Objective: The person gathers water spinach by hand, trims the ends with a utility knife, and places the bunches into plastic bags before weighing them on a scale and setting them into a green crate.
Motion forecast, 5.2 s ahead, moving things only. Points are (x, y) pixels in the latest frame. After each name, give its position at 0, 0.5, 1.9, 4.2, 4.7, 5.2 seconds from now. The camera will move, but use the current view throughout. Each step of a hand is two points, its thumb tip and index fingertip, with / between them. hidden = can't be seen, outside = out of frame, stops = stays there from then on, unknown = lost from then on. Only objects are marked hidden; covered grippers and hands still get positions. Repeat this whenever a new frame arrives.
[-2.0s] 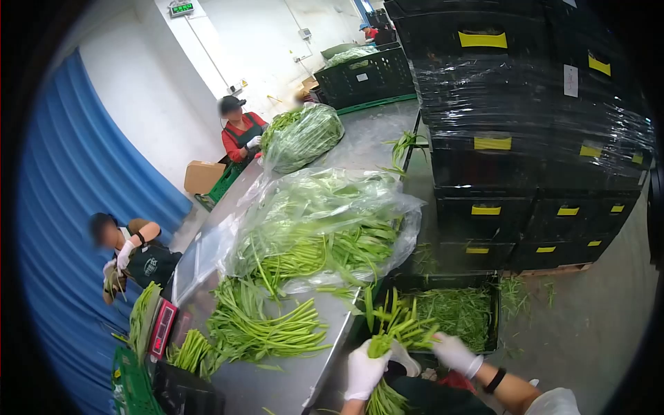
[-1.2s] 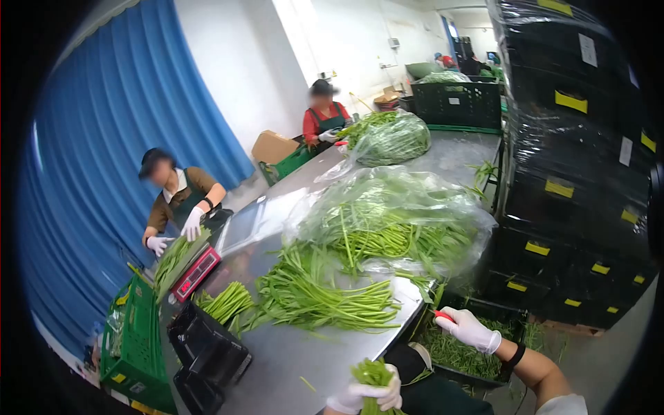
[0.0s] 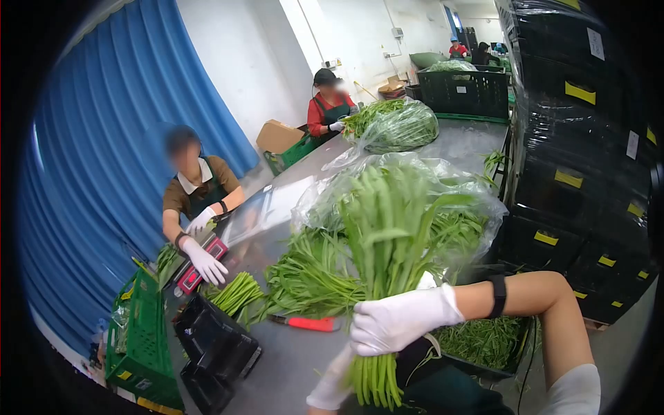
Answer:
large bunch of water spinach: (386, 265) (369, 310) (379, 305) hidden hidden (452, 339)
left hand: (360, 365)/(375, 338) (380, 383)/(388, 365) (412, 370)/(407, 361) unknown
right hand: (374, 339)/(369, 335) (411, 336)/(400, 325) (453, 318)/(454, 316) unknown

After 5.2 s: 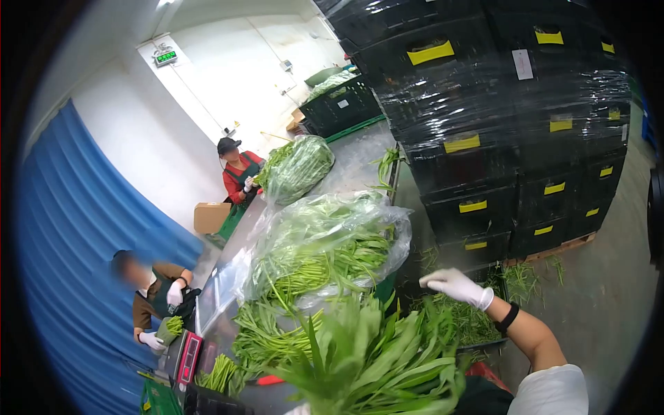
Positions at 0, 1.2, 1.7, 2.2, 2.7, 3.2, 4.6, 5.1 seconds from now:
large bunch of water spinach: (368, 363) (322, 367) (358, 347) (316, 332) (292, 352) (287, 353) (285, 354) (280, 353)
left hand: (308, 411)/(305, 406) (264, 405)/(258, 398) (309, 400)/(300, 394) (316, 404)/(318, 394) (332, 401)/(337, 393) (337, 400)/(341, 392) (336, 389)/(339, 386) (340, 390)/(343, 385)
right hand: (429, 289)/(422, 286) outside (308, 395)/(300, 381) (319, 386)/(311, 385) (324, 387)/(325, 386) (322, 366)/(318, 360) (334, 392)/(338, 389) (298, 371)/(300, 364)

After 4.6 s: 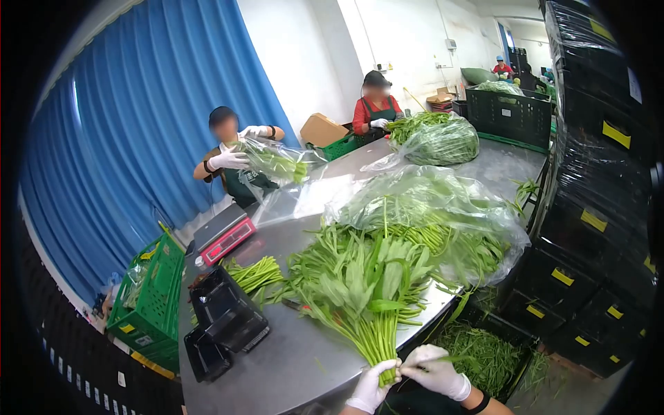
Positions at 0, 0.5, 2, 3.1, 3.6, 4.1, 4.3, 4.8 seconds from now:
large bunch of water spinach: (365, 301) (365, 297) (369, 302) (380, 291) (380, 296) (381, 292) (383, 301) (462, 351)
left hand: (392, 363)/(394, 361) (400, 367)/(403, 363) (395, 368)/(397, 370) (390, 365)/(387, 362) (388, 362)/(381, 357) (391, 364)/(385, 358) (387, 363)/(385, 362) (382, 376)/(386, 363)
right hand: (405, 368)/(409, 367) (388, 329)/(397, 322) (405, 364)/(392, 352) (385, 345)/(378, 336) (389, 353)/(377, 347) (386, 348)/(388, 347) (472, 301)/(476, 298) (492, 309)/(471, 292)

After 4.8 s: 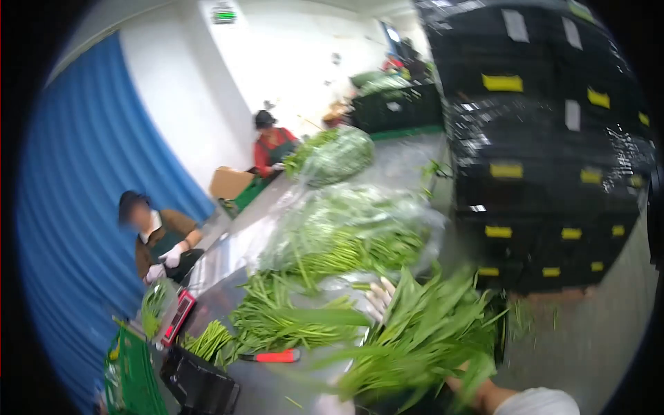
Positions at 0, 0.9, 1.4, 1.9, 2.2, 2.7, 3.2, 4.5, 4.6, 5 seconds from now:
large bunch of water spinach: (415, 342) (392, 359) (365, 359) (414, 320) (418, 224) (275, 314) (208, 347) stops
small bunch of water spinach stalks: hidden hidden hidden hidden hidden hidden hidden (300, 362) (301, 370) (297, 375)
left hand: (345, 392)/(343, 381) (328, 399)/(323, 384) (314, 389)/(310, 376) (346, 377)/(334, 356) (319, 380)/(296, 370) unknown
right hand: (419, 298)/(393, 291) (446, 275)/(410, 278) (482, 265)/(468, 259) (364, 362)/(347, 356) (323, 273)/(328, 250) unknown

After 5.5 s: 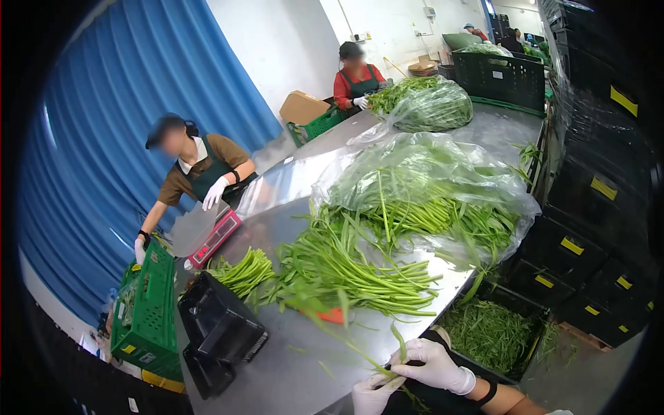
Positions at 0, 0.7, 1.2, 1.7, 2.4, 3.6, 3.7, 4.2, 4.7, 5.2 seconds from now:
small bunch of water spinach stalks: (348, 342) (308, 357) (320, 358) (311, 359) (302, 359) (314, 360) (316, 359) (328, 360) (320, 357) (342, 348)
left hand: (395, 377)/(394, 374) (347, 362)/(363, 355) (366, 365)/(372, 362) (365, 365)/(370, 364) (344, 367)/(340, 366) (361, 372)/(357, 367) (366, 373)/(361, 367) (370, 372)/(369, 367) (382, 372)/(377, 372) (383, 377)/(381, 372)
right hand: (396, 372)/(395, 365) (402, 293)/(406, 288) (392, 388)/(393, 379) (467, 317)/(464, 312) (487, 310)/(484, 308) (385, 387)/(382, 379) (380, 377)/(377, 365) (392, 376)/(387, 370) (461, 328)/(454, 322) (383, 375)/(401, 373)

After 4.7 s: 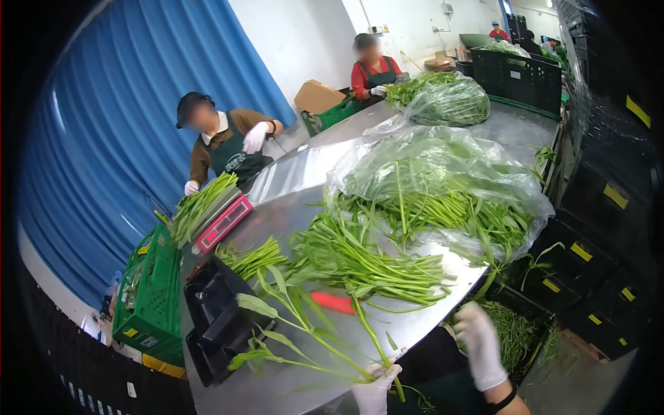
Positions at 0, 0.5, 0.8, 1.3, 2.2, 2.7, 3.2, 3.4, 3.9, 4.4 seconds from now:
small bunch of water spinach stalks: (330, 348) (352, 339) (294, 362) (292, 377) (316, 370) (315, 367) (329, 367) (330, 364) (272, 375) (304, 365)
left hand: (392, 366)/(386, 366) (391, 371)/(389, 366) (349, 384)/(340, 381) (342, 366)/(351, 359) (386, 369)/(384, 361) (373, 375)/(375, 367) (385, 391)/(385, 377) (380, 390)/(386, 386) (339, 373)/(337, 369) (355, 361)/(360, 348)
right hand: (475, 325)/(468, 318) (393, 369)/(412, 368) (488, 297)/(485, 296) (417, 315)/(419, 314) (392, 375)/(393, 368) (393, 370)/(400, 365) (384, 367)/(372, 355) (384, 376)/(382, 373) (455, 290)/(455, 279) (418, 298)/(421, 292)

